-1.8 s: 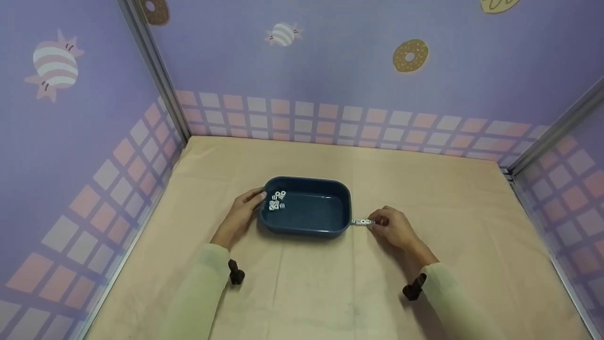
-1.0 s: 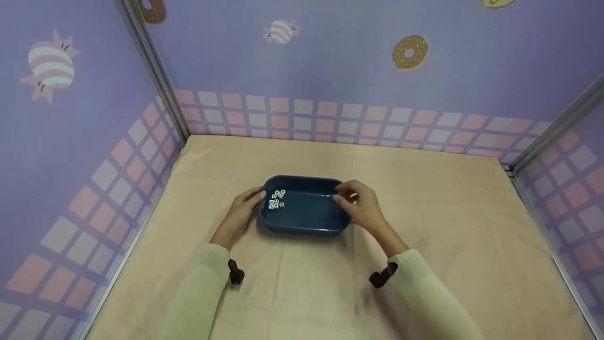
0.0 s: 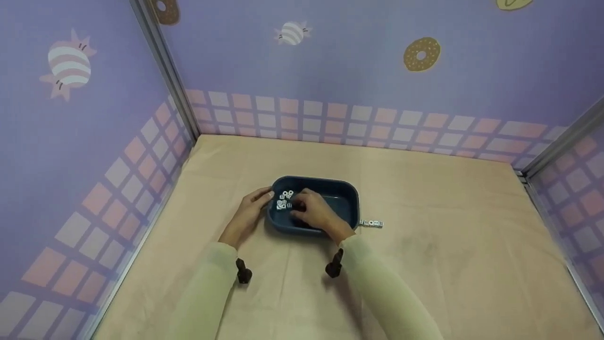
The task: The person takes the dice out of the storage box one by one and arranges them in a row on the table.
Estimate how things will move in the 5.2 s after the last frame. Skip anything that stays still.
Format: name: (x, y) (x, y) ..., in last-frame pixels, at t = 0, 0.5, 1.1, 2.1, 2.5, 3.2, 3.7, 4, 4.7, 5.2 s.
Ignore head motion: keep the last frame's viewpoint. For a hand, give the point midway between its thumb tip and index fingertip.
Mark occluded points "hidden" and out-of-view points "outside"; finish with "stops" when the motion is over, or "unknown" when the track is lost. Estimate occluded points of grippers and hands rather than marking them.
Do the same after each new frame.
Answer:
small white die: (289, 206) (289, 208) (305, 205) (390, 224) (387, 224) stops
right hand: (288, 203) (286, 204) (303, 204) (385, 222) (384, 222) (381, 222) (379, 222) (379, 222) (378, 221) (381, 213)

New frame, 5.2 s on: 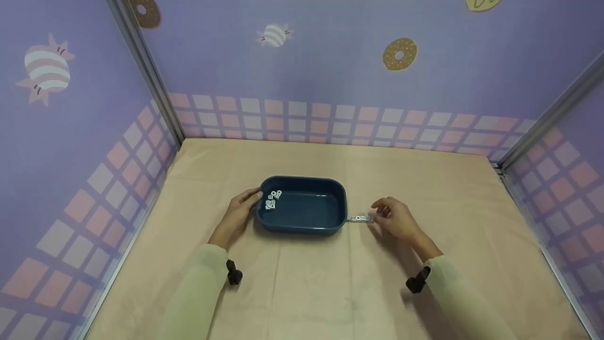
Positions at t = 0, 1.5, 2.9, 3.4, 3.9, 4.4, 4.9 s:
small white die: (273, 206) (273, 206) (273, 212) (275, 208) (279, 202) (358, 199) (386, 217)
right hand: (368, 208) (270, 189) (269, 209) (270, 206) (276, 201) (351, 197) (381, 214)

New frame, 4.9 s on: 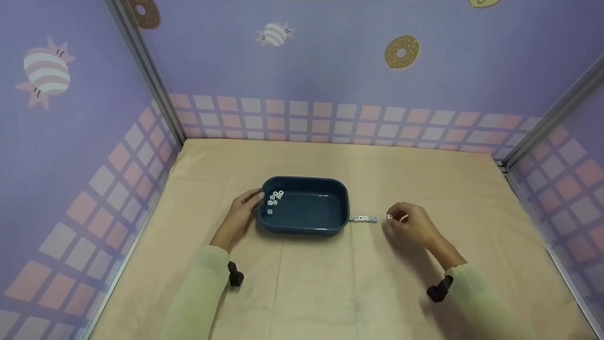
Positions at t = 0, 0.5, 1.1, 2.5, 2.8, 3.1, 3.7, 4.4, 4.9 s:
right hand: (384, 214) (375, 217) (375, 215) (372, 216) (372, 216) (370, 209) (318, 185) (292, 193) (289, 210)

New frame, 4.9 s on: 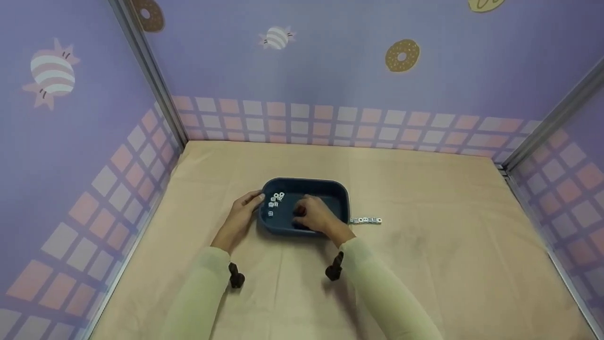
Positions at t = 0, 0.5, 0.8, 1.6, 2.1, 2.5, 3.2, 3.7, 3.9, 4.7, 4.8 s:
small white die: (271, 213) (271, 213) (271, 213) (271, 213) (271, 213) (270, 215) (274, 209) (353, 204) (381, 213) (385, 221) (385, 221)
right hand: (290, 212) (291, 214) (291, 214) (282, 212) (270, 208) (269, 210) (271, 206) (348, 201) (376, 210) (381, 218) (380, 218)

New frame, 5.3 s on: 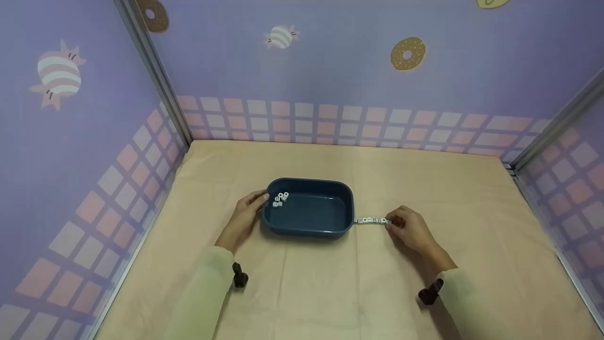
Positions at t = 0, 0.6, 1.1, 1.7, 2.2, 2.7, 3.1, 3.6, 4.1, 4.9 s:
small white die: (280, 204) (280, 204) (280, 204) (280, 204) (280, 204) (280, 205) (282, 204) (283, 200) (351, 205) (397, 221)
right hand: (383, 219) (382, 219) (380, 217) (328, 184) (282, 188) (276, 204) (278, 205) (279, 197) (346, 201) (392, 219)

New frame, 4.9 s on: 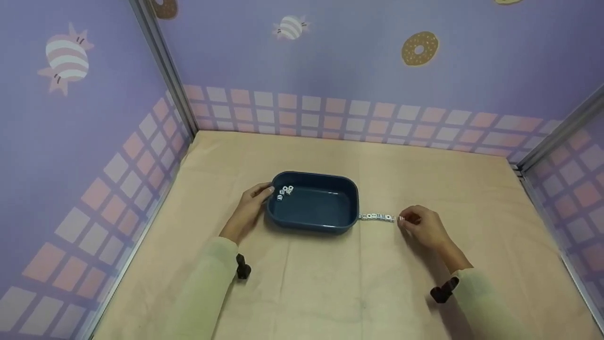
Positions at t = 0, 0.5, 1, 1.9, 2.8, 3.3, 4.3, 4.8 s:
right hand: (397, 216) (393, 216) (391, 216) (390, 215) (391, 213) (394, 195) (289, 184) (285, 185)

